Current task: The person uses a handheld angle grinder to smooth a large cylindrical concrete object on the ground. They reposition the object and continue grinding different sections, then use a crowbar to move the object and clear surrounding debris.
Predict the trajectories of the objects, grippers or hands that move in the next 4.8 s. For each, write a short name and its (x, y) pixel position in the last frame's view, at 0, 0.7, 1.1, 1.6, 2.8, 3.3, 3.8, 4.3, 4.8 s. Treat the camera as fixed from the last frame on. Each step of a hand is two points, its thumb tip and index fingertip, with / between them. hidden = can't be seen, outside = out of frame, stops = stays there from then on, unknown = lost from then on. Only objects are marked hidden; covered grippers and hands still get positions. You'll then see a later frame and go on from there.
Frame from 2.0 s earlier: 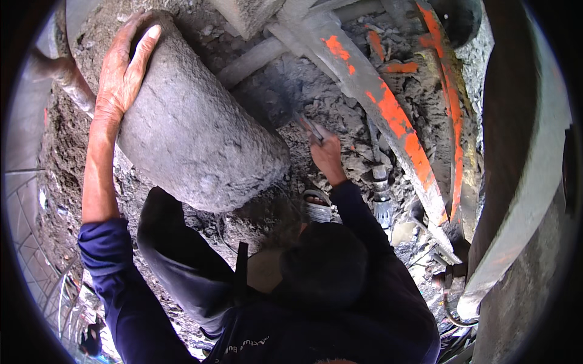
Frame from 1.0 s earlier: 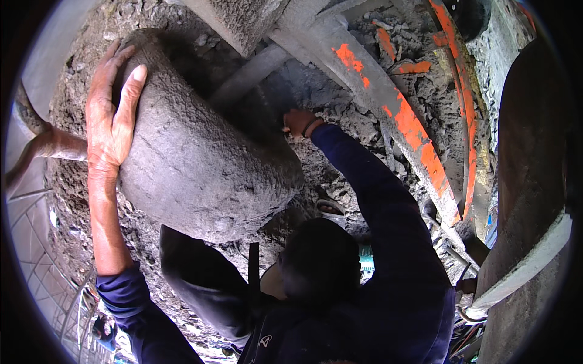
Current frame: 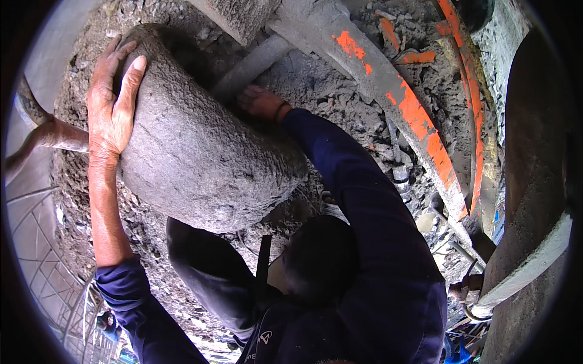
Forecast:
small metal hand tool: hidden hidden (292, 124) hidden hidden hidden hidden hidden (279, 109)
right hand: (248, 107)/(239, 102) (226, 105)/(217, 99) (297, 129)/(292, 123) (261, 94)/(258, 89) (273, 106)/(267, 97) (245, 103)/(248, 97) (270, 97)/(273, 95) (264, 95)/(259, 90) (296, 134)/(295, 129)

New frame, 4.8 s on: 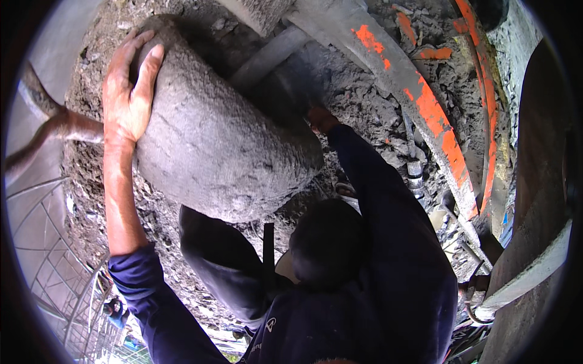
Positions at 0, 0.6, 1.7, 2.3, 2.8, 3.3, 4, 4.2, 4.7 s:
teal and grey electric chipping hammer: (416, 185) (416, 185) (416, 185) (416, 185) (416, 185) (416, 185) (416, 185) (407, 305) (336, 284)
cement-caked D-handle shovel: (88, 130) (88, 130) (142, 231) (172, 226) stops
small metal hand tool: (295, 100) hidden hidden (391, 205) (424, 219) hidden hidden hidden hidden
left hand: (158, 50)/(149, 32) (165, 41)/(150, 33) (148, 302)/(152, 289) (188, 256)/(190, 251) (190, 263)/(201, 248) (190, 263)/(203, 247) (199, 198)/(154, 182) (204, 168)/(185, 157) (225, 190)/(193, 163)
right hand: (311, 125)/(310, 120) (312, 190)/(306, 184) (383, 178)/(384, 162) (396, 203)/(395, 199) (428, 221)/(433, 214) (434, 191)/(437, 188) (419, 252)/(420, 243) (423, 272)/(431, 263) (409, 238)/(430, 222)

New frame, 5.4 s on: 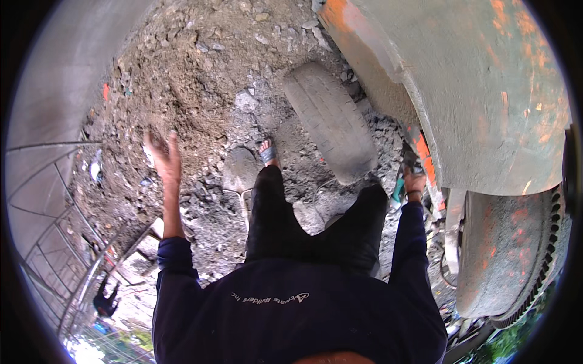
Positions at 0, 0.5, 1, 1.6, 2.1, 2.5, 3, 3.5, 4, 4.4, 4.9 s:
teal and grey electric chipping hammer: (406, 173) (402, 181) (404, 184) (407, 188) (401, 187) (433, 192) (431, 175) (395, 146) (384, 124) (373, 105) (356, 78)
right hand: (404, 166)/(409, 172) (399, 168)/(407, 172) (385, 172)/(394, 168) (382, 185)/(393, 181) (376, 187)/(386, 183) (415, 180)/(419, 179) (405, 180)/(413, 170) (373, 128)/(377, 122) (371, 135)/(377, 125) (364, 115)/(374, 111) (351, 84)/(360, 79)

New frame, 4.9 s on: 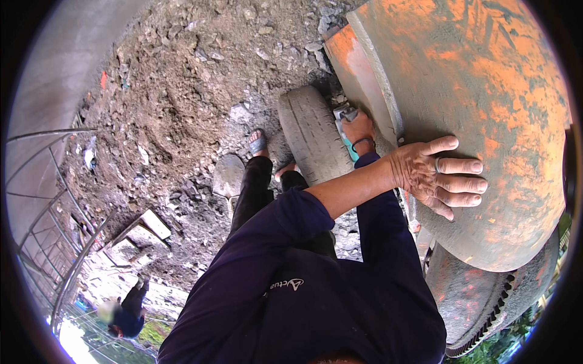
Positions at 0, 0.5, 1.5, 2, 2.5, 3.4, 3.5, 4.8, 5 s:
teal and grey electric chipping hammer: (348, 123) (342, 117) (342, 114) (355, 140) (355, 139) (358, 152) (358, 151) (356, 141) (356, 141)
left hand: (448, 215)/(477, 202) (450, 215)/(476, 203) (445, 216)/(478, 198) (454, 214)/(475, 206) (454, 215)/(476, 205) (449, 220)/(475, 205) (450, 220)/(475, 204) (458, 205)/(476, 210) (460, 206)/(476, 211)
right hand: (344, 121)/(354, 114) (341, 109)/(351, 101) (339, 109)/(350, 102) (351, 148)/(361, 139) (354, 148)/(360, 142) (358, 169)/(373, 159) (358, 167)/(372, 158) (356, 155)/(368, 148) (357, 154)/(368, 147)

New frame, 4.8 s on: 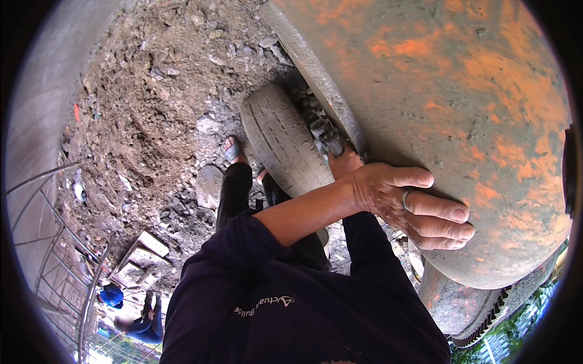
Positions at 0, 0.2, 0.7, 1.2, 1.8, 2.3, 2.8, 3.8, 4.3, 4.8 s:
teal and grey electric chipping hammer: (328, 138) (328, 138) (328, 139) (382, 236) (352, 251) (337, 245) (334, 240) (284, 258) (227, 137) (232, 76)
left hand: (443, 225)/(462, 239) (444, 226)/(463, 240) (426, 242)/(461, 233) (410, 214)/(453, 194) (409, 209)/(450, 178) (411, 203)/(452, 165) (420, 200)/(458, 184) (158, 187)/(147, 179) (72, 214)/(59, 209) unknown
right hand: (330, 153)/(342, 143) (331, 153)/(343, 142) (333, 159)/(340, 148) (378, 247)/(388, 239) (355, 252)/(357, 252) (338, 247)/(340, 247) (340, 243)/(333, 250) (286, 270)/(296, 260) (216, 131)/(236, 123) (224, 59)/(248, 61)

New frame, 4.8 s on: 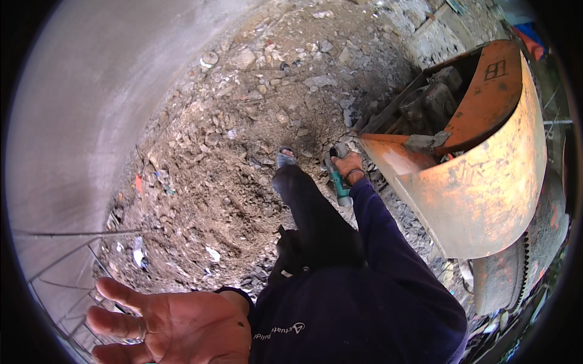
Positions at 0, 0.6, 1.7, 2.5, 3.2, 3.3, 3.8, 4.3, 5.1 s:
teal and grey electric chipping hammer: (338, 170) (330, 181) (321, 197) (309, 182) (332, 150) (328, 150) (294, 139) (326, 118) (349, 155)
right hand: (333, 159)/(345, 158) (323, 189)/(334, 186) (310, 195)/(320, 190) (296, 177)/(304, 172) (328, 127)/(332, 132) (324, 126)/(327, 131) (286, 116)/(293, 125) (329, 103)/(326, 115) (350, 144)/(350, 153)

